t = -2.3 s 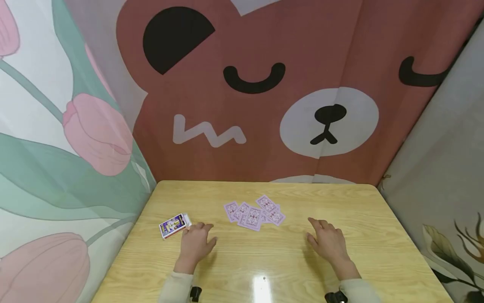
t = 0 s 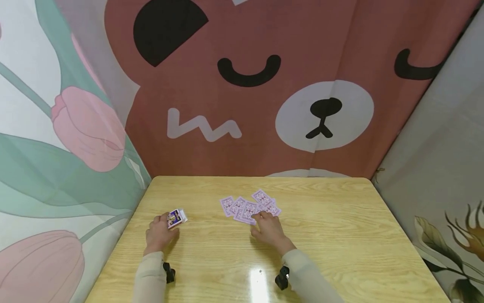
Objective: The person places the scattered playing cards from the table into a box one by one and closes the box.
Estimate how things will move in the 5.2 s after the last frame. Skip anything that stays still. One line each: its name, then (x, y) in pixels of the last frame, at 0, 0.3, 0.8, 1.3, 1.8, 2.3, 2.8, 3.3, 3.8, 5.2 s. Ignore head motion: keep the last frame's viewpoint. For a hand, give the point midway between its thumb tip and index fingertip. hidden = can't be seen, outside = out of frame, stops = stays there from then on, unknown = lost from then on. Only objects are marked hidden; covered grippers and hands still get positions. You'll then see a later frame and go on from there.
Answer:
purple playing card box: (173, 219) (173, 218) (173, 218) (174, 218) (174, 218) (177, 213) (181, 215) (184, 219) (191, 221) (201, 227)
left hand: (174, 222) (172, 221) (172, 220) (172, 221) (170, 225) (175, 219) (178, 221) (183, 224) (190, 226) (200, 232)
right hand: (254, 224) (248, 224) (241, 225) (235, 229) (234, 228) (230, 222) (235, 219) (242, 217) (251, 213) (254, 213)

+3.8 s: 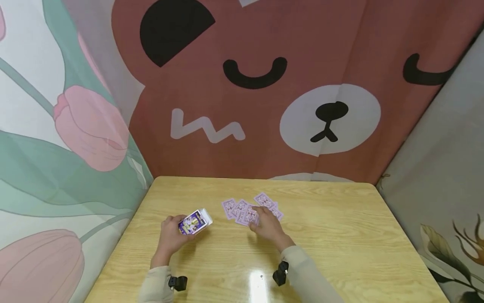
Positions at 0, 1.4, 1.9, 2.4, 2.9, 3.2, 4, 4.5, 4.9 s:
purple playing card box: (193, 223) (202, 230) (204, 232) (207, 232) (206, 232) (208, 232) (211, 234) (215, 234) (220, 233)
pink-backed playing card: (247, 215) (247, 215) (247, 215) (249, 214) (251, 214) (254, 211) (259, 209) (259, 207) (266, 206)
left hand: (192, 228) (201, 235) (202, 236) (205, 236) (205, 237) (206, 237) (211, 239) (214, 238) (218, 238)
right hand: (253, 217) (256, 216) (255, 217) (257, 219) (259, 219) (262, 219) (266, 210) (270, 207) (277, 207)

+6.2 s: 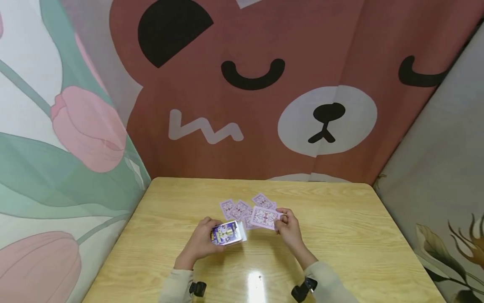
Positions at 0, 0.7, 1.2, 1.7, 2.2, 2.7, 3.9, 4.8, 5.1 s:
pink-backed playing card: (265, 218) (257, 224) (256, 230) (253, 231) (250, 231) (248, 232) (241, 235) hidden hidden
right hand: (278, 217) (270, 223) (267, 226) (264, 227) (260, 225) (262, 228) (253, 234) (250, 239) (250, 238)

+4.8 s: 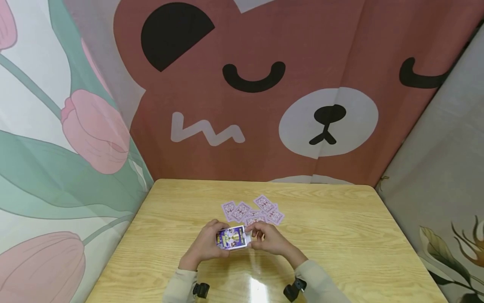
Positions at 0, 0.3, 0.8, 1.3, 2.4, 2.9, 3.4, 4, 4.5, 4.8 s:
right hand: (250, 241) (250, 239) (259, 233) (265, 225) (264, 223) (265, 226) (266, 223) (265, 221) (266, 216) (269, 220)

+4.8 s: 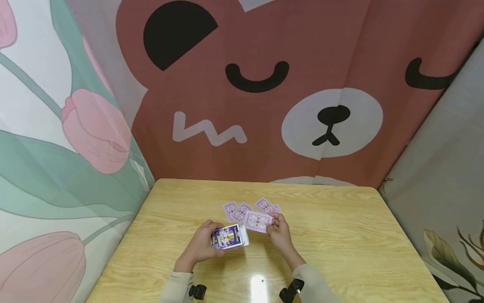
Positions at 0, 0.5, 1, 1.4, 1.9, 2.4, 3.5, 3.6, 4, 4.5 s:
pink-backed playing card: (259, 222) (262, 224) (263, 223) (259, 227) (257, 233) (257, 234) (252, 234) (252, 234) (248, 235) (246, 236)
right hand: (270, 221) (274, 222) (276, 223) (272, 227) (270, 231) (269, 230) (265, 229) (266, 230) (262, 232) (260, 232)

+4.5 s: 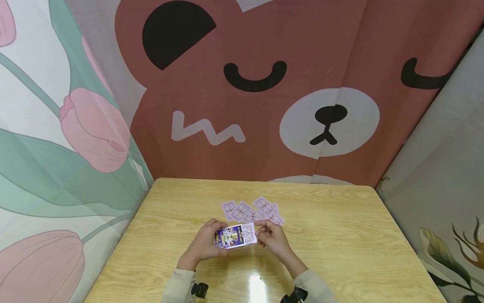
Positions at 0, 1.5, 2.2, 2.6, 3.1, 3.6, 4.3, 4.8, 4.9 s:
right hand: (259, 231) (251, 236) (252, 234) (262, 225) (268, 218) (275, 217) (279, 222) stops

